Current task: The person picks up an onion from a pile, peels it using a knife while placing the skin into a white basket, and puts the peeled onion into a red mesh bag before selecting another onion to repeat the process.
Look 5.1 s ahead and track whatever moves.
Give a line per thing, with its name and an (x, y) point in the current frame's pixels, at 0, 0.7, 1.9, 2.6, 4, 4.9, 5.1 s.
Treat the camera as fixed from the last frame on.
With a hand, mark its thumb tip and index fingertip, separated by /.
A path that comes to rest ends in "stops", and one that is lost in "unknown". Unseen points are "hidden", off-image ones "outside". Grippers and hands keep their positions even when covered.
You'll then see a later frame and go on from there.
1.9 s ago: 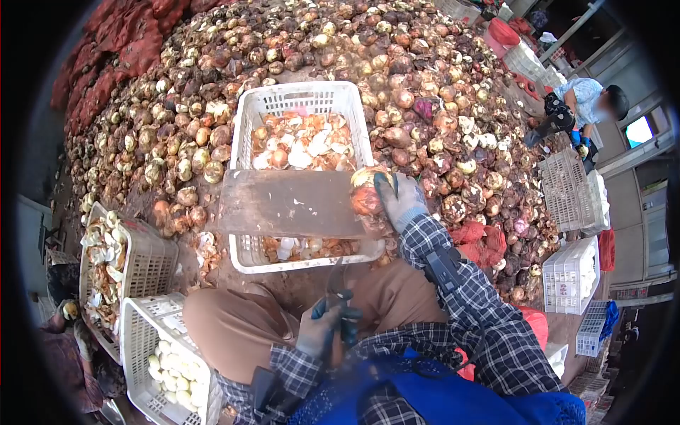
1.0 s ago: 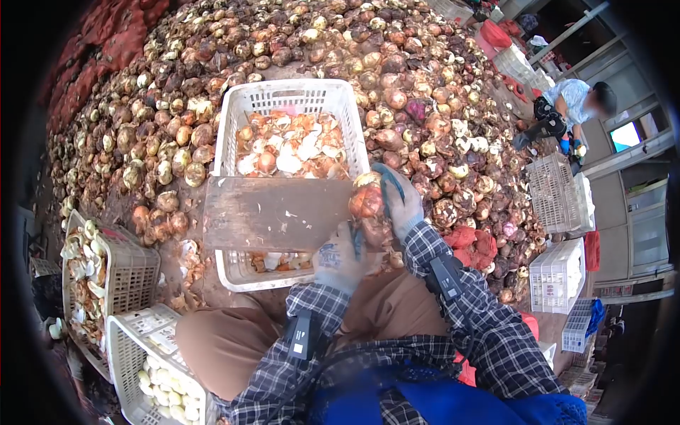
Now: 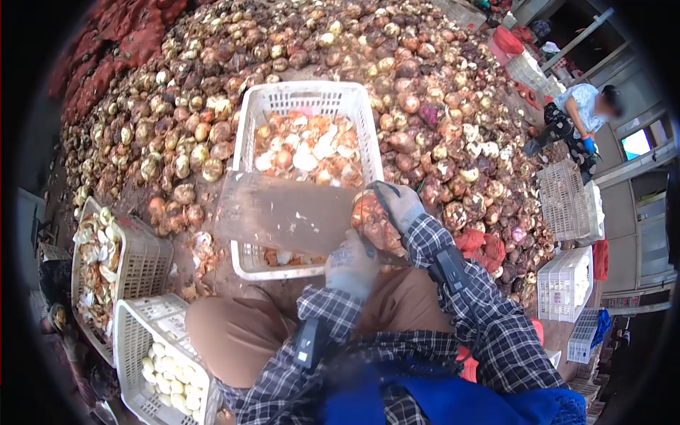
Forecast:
large onion: (372, 212) (370, 199) (366, 202) (345, 214) (328, 217) (335, 226) (336, 226)
knife with wooden handle: (363, 238) hidden (328, 225) (319, 242) (320, 243) hidden hidden
round white onion end slice: hidden hidden (322, 204) (264, 185) stops
left hand: (371, 248)/(352, 238) (370, 238)/(349, 230) (333, 234)/(337, 239) (333, 244)/(326, 238) (324, 253)/(308, 240) (335, 255)/(318, 248) (332, 255)/(318, 249)
right hand: (379, 186)/(378, 185) (376, 172)/(376, 174) (379, 182)/(364, 175) (349, 218)/(358, 182) (332, 242)/(338, 188) (336, 226)/(331, 195) (335, 224)/(329, 193)

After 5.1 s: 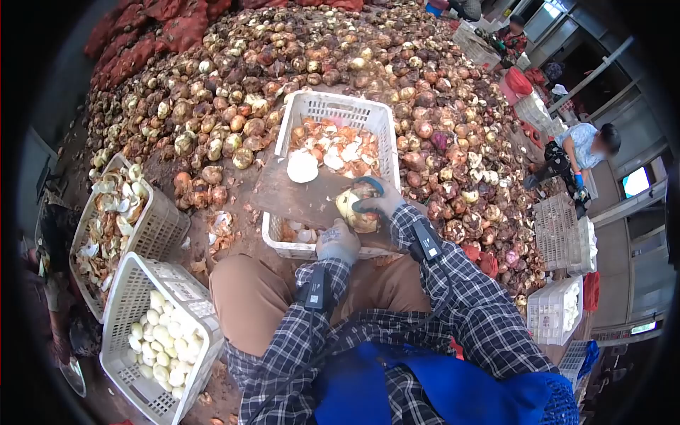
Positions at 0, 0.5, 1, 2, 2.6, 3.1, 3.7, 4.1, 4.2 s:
large onion: (359, 208) (361, 196) (373, 200) (397, 204) (408, 192) (397, 197) (393, 204) (383, 207) (369, 217)
knife with wooden handle: hidden hidden (335, 213) (338, 209) (346, 193) (344, 215) (328, 208) (332, 198) (322, 194)
left hand: (352, 233)/(339, 228) (358, 229)/(344, 225) (338, 223)/(341, 227) (341, 223)/(343, 228) (343, 208)/(341, 192) (342, 227)/(342, 207) (333, 218)/(339, 224) (340, 203)/(341, 208) (331, 197)/(339, 202)
right hand: (359, 205)/(356, 181) (356, 178)/(362, 168) (377, 189)/(374, 174) (387, 220)/(413, 190) (438, 194)/(409, 173) (414, 215)/(403, 175) (425, 195)/(392, 184) (405, 201)/(376, 185) (383, 224)/(366, 181)

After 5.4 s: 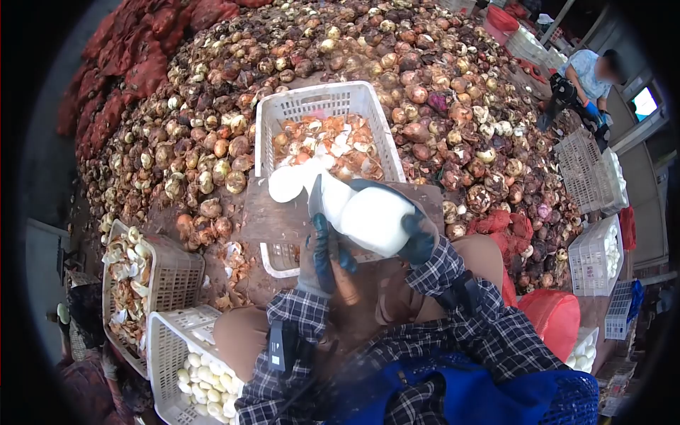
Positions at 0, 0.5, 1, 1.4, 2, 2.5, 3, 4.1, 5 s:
large onion: (377, 221) (337, 225) (389, 218) (414, 220) (418, 215) (413, 216) (411, 236) (400, 232) (400, 225)
knife with wooden handle: (320, 218) (259, 217) (283, 182) (376, 264) (357, 241) (369, 242) (364, 252) (352, 255) (361, 255)
white outer onion layer: (327, 189) (259, 167) (302, 165) (344, 132) stops
left hand: (312, 220)/(340, 221) (294, 215)/(287, 202) (305, 195)/(299, 191) (349, 264)/(351, 223) (341, 263)/(333, 215) (344, 265)/(336, 216) (343, 277)/(345, 234) (346, 281)/(345, 250) (358, 281)/(356, 249)
right hand: (409, 219)/(361, 186) (353, 241)/(351, 203) (429, 217)/(365, 183) (477, 225)/(388, 171) (426, 185)/(388, 170) (400, 211)/(377, 183) (464, 236)/(377, 187) (455, 252)/(378, 179) (443, 245)/(384, 167)

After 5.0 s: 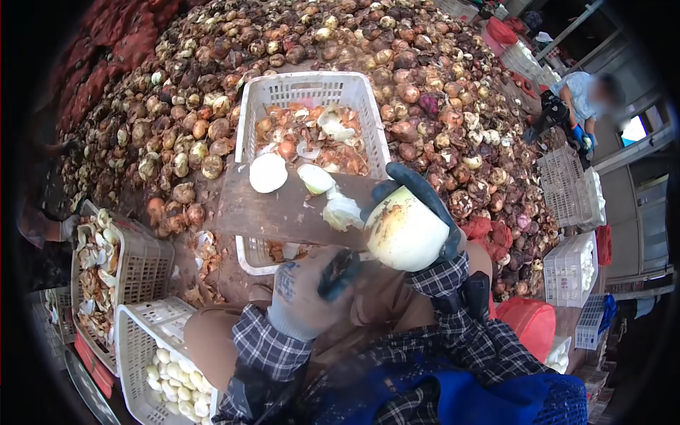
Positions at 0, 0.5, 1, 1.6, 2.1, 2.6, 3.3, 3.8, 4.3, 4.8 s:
large onion: (406, 229) (411, 225) (410, 221) (400, 231) (391, 232) (390, 226) (384, 226) (398, 208) (431, 187) (450, 199)
knife with wooden handle: (356, 258) (377, 259) (387, 261) (350, 258) (346, 259) (346, 257) (372, 264) (324, 241) (293, 241) (298, 260)
left hand: (351, 287)/(352, 252) (374, 289)/(371, 263) (381, 289)/(379, 266) (358, 287)/(349, 265) (348, 291)/(341, 260) (344, 284)/(340, 263) (359, 289)/(359, 267) (341, 275)/(345, 268) (292, 265)/(275, 249) (308, 313)/(299, 303)
right hand: (455, 254)/(389, 164) (428, 213)/(385, 164) (425, 199)/(388, 163) (443, 264)/(388, 167) (435, 270)/(382, 171) (430, 266)/(385, 165) (419, 270)/(383, 163) (432, 226)/(404, 154) (474, 185)/(423, 157) (486, 190)/(412, 165)

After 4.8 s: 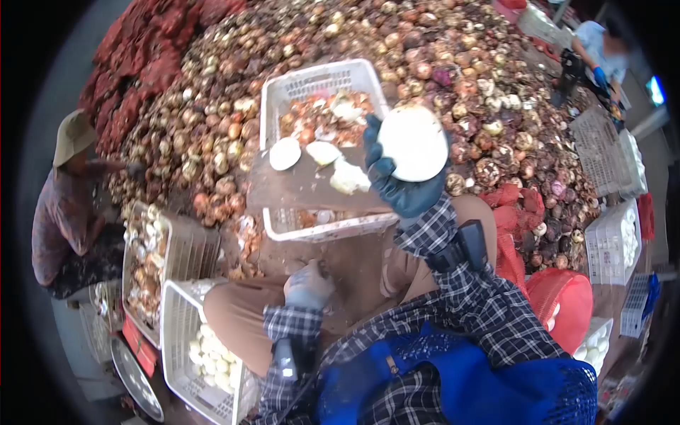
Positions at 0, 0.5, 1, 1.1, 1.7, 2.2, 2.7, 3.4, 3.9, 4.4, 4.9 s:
large onion: (412, 143) (457, 162) (606, 293) (591, 306) hidden hidden hidden hidden hidden hidden hidden
knife with wooden handle: (312, 224) (314, 240) (314, 235) (313, 234) (314, 228) (313, 215) (304, 164) (297, 171) (300, 171) (312, 168) (333, 152)
brown-skinned onion: hidden hidden hidden hidden hidden hidden hidden (418, 101) (440, 101) (375, 147) (364, 175)
left hand: (323, 273)/(316, 264) (326, 255)/(334, 255) (333, 240)/(334, 242) (334, 239)/(335, 242) (331, 238)/(331, 238) (325, 228)/(325, 225) (318, 176)/(320, 178) (315, 172)/(318, 179) (309, 181)/(313, 184) (333, 183)/(320, 165) (357, 169)/(348, 161)
right hand: (448, 131)/(371, 120) (500, 137)/(406, 105) (621, 304)/(616, 270) (602, 309)/(601, 293) (573, 274)/(584, 276) (471, 251)/(479, 241) (461, 155)/(462, 149) (418, 108)/(426, 97) (455, 90)/(443, 89) (377, 165)/(382, 130) (364, 196)/(370, 143)

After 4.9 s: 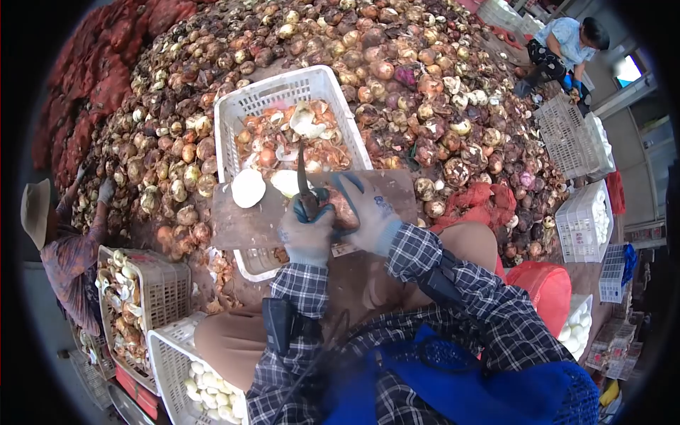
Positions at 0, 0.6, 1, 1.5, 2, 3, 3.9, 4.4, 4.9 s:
knife with wooden handle: (305, 189) (263, 225) (313, 216) (250, 234) (312, 224) (321, 248) (326, 257) (326, 256) (302, 243)
brown-skinned onion: (340, 209) (358, 194) (346, 225) (353, 223) (347, 236) (354, 224) (356, 224) (356, 223) (341, 231)
left hand: (334, 207)/(322, 197) (279, 226)/(258, 207) (338, 228)/(320, 218) (281, 238)/(267, 228) (329, 240)/(325, 230) (331, 270)/(319, 251) (335, 274)/(324, 257) (332, 269)/(322, 251) (319, 260)/(306, 244)
right hand: (342, 231)/(344, 173) (357, 207)/(359, 168) (346, 251)/(345, 196) (360, 253)/(349, 198) (356, 258)/(339, 204) (364, 253)/(352, 197) (364, 252)/(358, 197) (364, 255)/(356, 197) (348, 257)/(338, 202)

